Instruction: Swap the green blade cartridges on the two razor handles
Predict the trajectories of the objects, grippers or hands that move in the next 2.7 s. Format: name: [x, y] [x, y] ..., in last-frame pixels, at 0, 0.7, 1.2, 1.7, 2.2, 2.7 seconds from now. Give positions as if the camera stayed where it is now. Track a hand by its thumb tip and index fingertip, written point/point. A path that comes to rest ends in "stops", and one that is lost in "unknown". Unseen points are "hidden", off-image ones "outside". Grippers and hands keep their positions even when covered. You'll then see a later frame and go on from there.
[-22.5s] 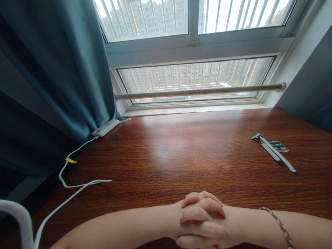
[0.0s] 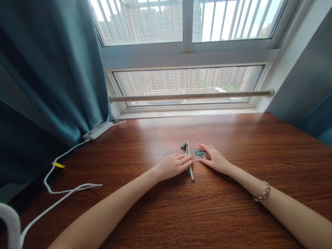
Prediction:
right hand: [201, 160]/[197, 146] [202, 159]/[198, 146] [203, 159]/[197, 148] [203, 159]/[197, 149] [203, 159]/[199, 149] [201, 164]/[195, 157]

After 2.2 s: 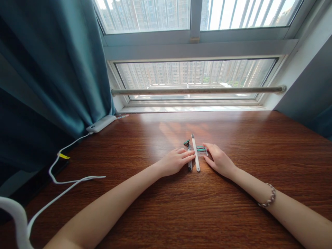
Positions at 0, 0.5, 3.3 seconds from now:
razor with green head and grey handle: [189, 156] [188, 155] [209, 169]
right hand: [206, 156]/[202, 145] [204, 161]/[198, 154] [205, 162]/[204, 170]

